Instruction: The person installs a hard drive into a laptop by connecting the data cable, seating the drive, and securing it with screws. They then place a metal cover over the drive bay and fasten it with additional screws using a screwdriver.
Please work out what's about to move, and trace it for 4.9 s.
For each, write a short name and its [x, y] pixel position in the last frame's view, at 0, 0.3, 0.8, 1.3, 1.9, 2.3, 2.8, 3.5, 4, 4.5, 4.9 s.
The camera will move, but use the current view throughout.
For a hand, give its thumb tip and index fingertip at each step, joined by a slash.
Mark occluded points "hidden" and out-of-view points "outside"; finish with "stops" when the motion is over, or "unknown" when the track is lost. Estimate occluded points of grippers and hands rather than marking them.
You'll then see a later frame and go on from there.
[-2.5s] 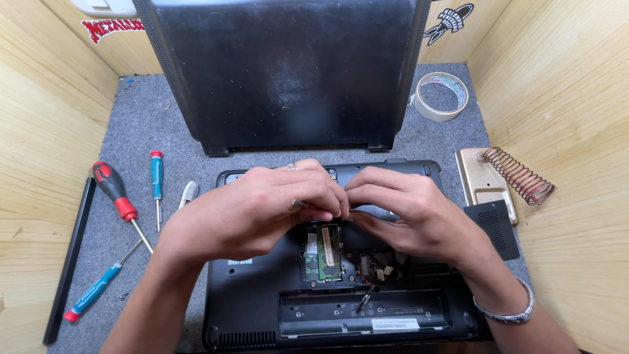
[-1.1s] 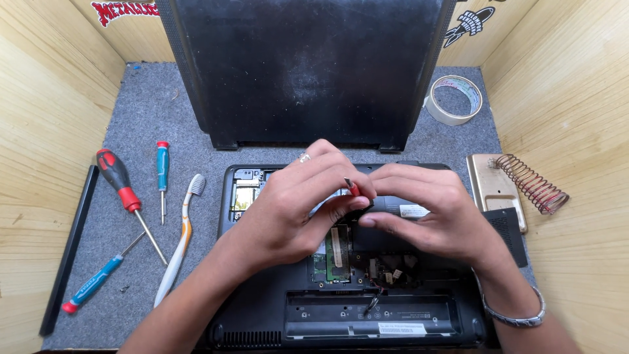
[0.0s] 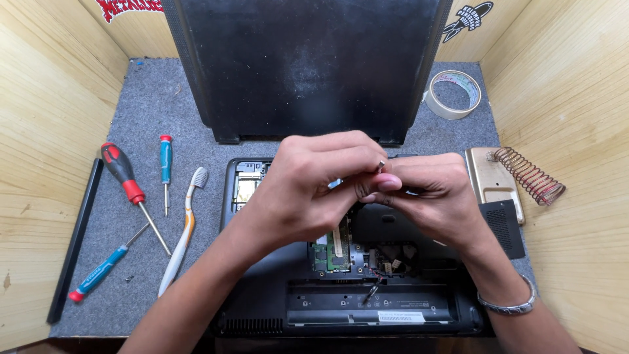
silver laptop hard drive: hidden [345, 201] [335, 196] [320, 201] [322, 201] [325, 177] [322, 181] [326, 185] [312, 191] [324, 186] [327, 184]
small red precision screwdriver: [379, 172] [379, 176] [368, 181] [330, 164] [304, 192] [292, 175] [253, 159] [293, 180] [269, 164] [259, 162] [301, 191]
left hand: [391, 178]/[376, 184] [389, 184]/[384, 183] [379, 172]/[376, 184] [339, 138]/[348, 162] [313, 230]/[300, 198] [326, 223]/[291, 181] [319, 213]/[259, 165] [315, 212]/[294, 183] [303, 191]/[269, 172] [311, 186]/[265, 164] [328, 218]/[296, 193]
right hand: [365, 195]/[366, 195] [361, 197]/[370, 195] [356, 200]/[356, 187] [348, 213]/[342, 200] [346, 229]/[336, 170] [370, 215]/[399, 132] [351, 225]/[352, 146] [350, 223]/[352, 146] [356, 206]/[342, 173] [363, 192]/[387, 219] [365, 188]/[387, 216]

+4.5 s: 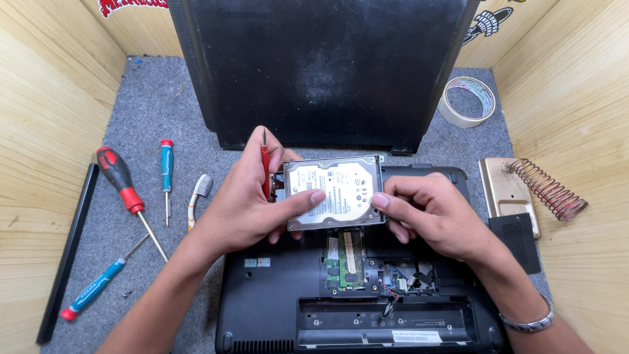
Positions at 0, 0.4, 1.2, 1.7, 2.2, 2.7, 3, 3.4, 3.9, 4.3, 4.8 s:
silver laptop hard drive: [333, 193] [336, 190] [320, 194] [276, 144] [269, 146] [335, 195] [341, 197] [331, 194] [308, 198] [306, 198] [312, 198]
small red precision screwdriver: [265, 167] [308, 198] [302, 195] [222, 150] [207, 150] [280, 186] [262, 165] [274, 185] [251, 173] [257, 173] [269, 178]
left hand: [320, 194]/[272, 169] [336, 226]/[303, 200] [319, 226]/[295, 201] [274, 190]/[230, 153] [284, 196]/[218, 151] [343, 232]/[293, 187] [294, 222]/[268, 184] [272, 220]/[266, 204] [249, 205]/[243, 197] [252, 200]/[248, 193] [255, 197]/[257, 194]
right hand: [373, 199]/[397, 227] [375, 195]/[396, 224] [392, 167]/[384, 191] [375, 187]/[367, 185] [372, 192]/[361, 180] [357, 253]/[345, 149] [354, 238]/[346, 168] [350, 233]/[345, 165] [336, 233]/[324, 162] [335, 235]/[309, 164] [339, 234]/[312, 168]

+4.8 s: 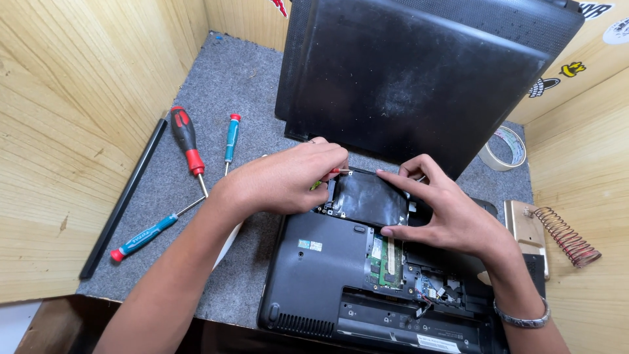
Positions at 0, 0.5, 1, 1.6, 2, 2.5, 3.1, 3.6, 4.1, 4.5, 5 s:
silver laptop hard drive: [370, 198] [366, 197] [370, 200] [366, 200] [364, 199] [357, 198] [359, 199] [364, 201] [370, 202] [376, 180] [373, 196]
small red precision screwdriver: [334, 171] [330, 170] [330, 171] [330, 172] [331, 172] [327, 177] [327, 177] [342, 188] [351, 190] [331, 148] [333, 154]
left hand: [315, 185]/[322, 182] [322, 186]/[324, 181] [318, 180]/[325, 180] [318, 185]/[326, 183] [323, 186]/[323, 184] [334, 209]/[327, 189] [339, 211]/[336, 186] [350, 231]/[338, 197] [358, 227]/[355, 193] [358, 159]/[331, 156] [328, 165]/[326, 164]
right hand: [385, 235]/[375, 171] [380, 236]/[372, 171] [406, 214]/[393, 174] [400, 210]/[388, 182] [400, 210]/[383, 182] [391, 209]/[375, 167] [393, 210]/[383, 174] [399, 217]/[384, 178] [408, 209]/[397, 192] [413, 182]/[410, 182] [408, 191]/[410, 211]

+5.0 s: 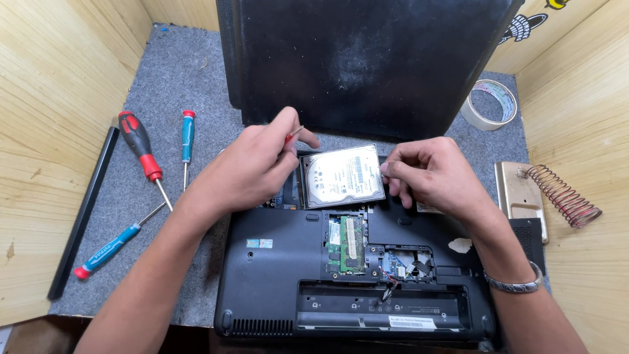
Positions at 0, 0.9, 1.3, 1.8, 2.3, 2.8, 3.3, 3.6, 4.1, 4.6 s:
silver laptop hard drive: [342, 177] [334, 181] [331, 179] [333, 182] [323, 187] [324, 186] [322, 185] [324, 186] [327, 183] [326, 178]
small red precision screwdriver: [290, 138] [277, 128] [280, 130] [279, 133] [284, 134] [284, 133] [287, 141] stops
left hand: [287, 150]/[282, 149] [272, 137]/[279, 144] [275, 140]/[281, 147] [276, 144]/[283, 149] [276, 148]/[287, 147] [275, 150]/[288, 149] [281, 158]/[280, 156] [284, 162]/[280, 159] [284, 161]/[279, 157] [288, 157]/[282, 158]
right hand: [382, 166]/[386, 187] [380, 177]/[379, 197] [373, 173]/[371, 193] [378, 176]/[371, 193] [366, 187]/[365, 203] [371, 180]/[373, 196] [363, 207]/[363, 187] [364, 212]/[363, 185] [362, 218]/[365, 183] [364, 206]/[363, 178]

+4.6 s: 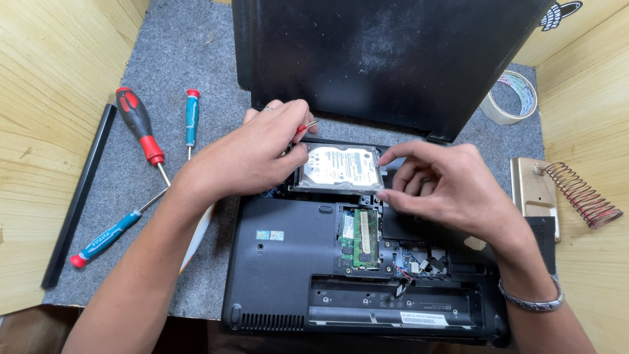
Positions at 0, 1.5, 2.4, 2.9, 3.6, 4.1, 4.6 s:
silver laptop hard drive: [339, 168] [370, 179] [345, 184] [331, 188] stops
small red precision screwdriver: [301, 129] [343, 183] [333, 176] [313, 147] [303, 135] stops
left hand: [299, 145]/[293, 145] [373, 189]/[372, 196] [359, 180]/[353, 183] [335, 141]/[333, 153] [320, 123]/[321, 136] [317, 118]/[320, 129] [319, 118]/[320, 130]
right hand: [379, 199]/[378, 169] [390, 214]/[382, 184] [366, 218]/[346, 203] [365, 224]/[330, 211] [384, 214]/[365, 198] [374, 205]/[378, 207] [380, 213]/[376, 202]

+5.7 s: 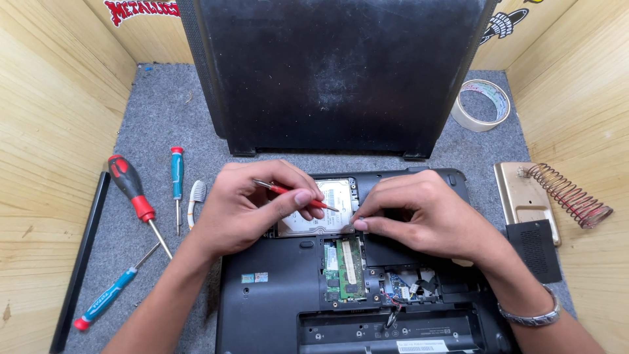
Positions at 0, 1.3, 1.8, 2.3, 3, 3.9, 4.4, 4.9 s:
small red precision screwdriver: [295, 196] [268, 171] [275, 181] [298, 215] [292, 204] [282, 196] [279, 188] [280, 184]
black vented cover panel: [535, 252] [535, 252] [535, 252] [535, 252] [535, 252] [535, 252] [535, 252] [519, 246]
left hand: [311, 195]/[315, 200] [282, 157]/[279, 170] [293, 174]/[290, 182] [314, 211]/[308, 222] [304, 199]/[304, 209] [289, 186]/[290, 198] [284, 177]/[289, 189] [288, 170]/[289, 185]
right hand: [355, 229]/[351, 226] [352, 204]/[330, 188] [355, 211]/[337, 203] [365, 225]/[339, 213] [365, 222]/[346, 212] [398, 187]/[387, 181] [396, 208]/[390, 194] [489, 257]/[517, 228]

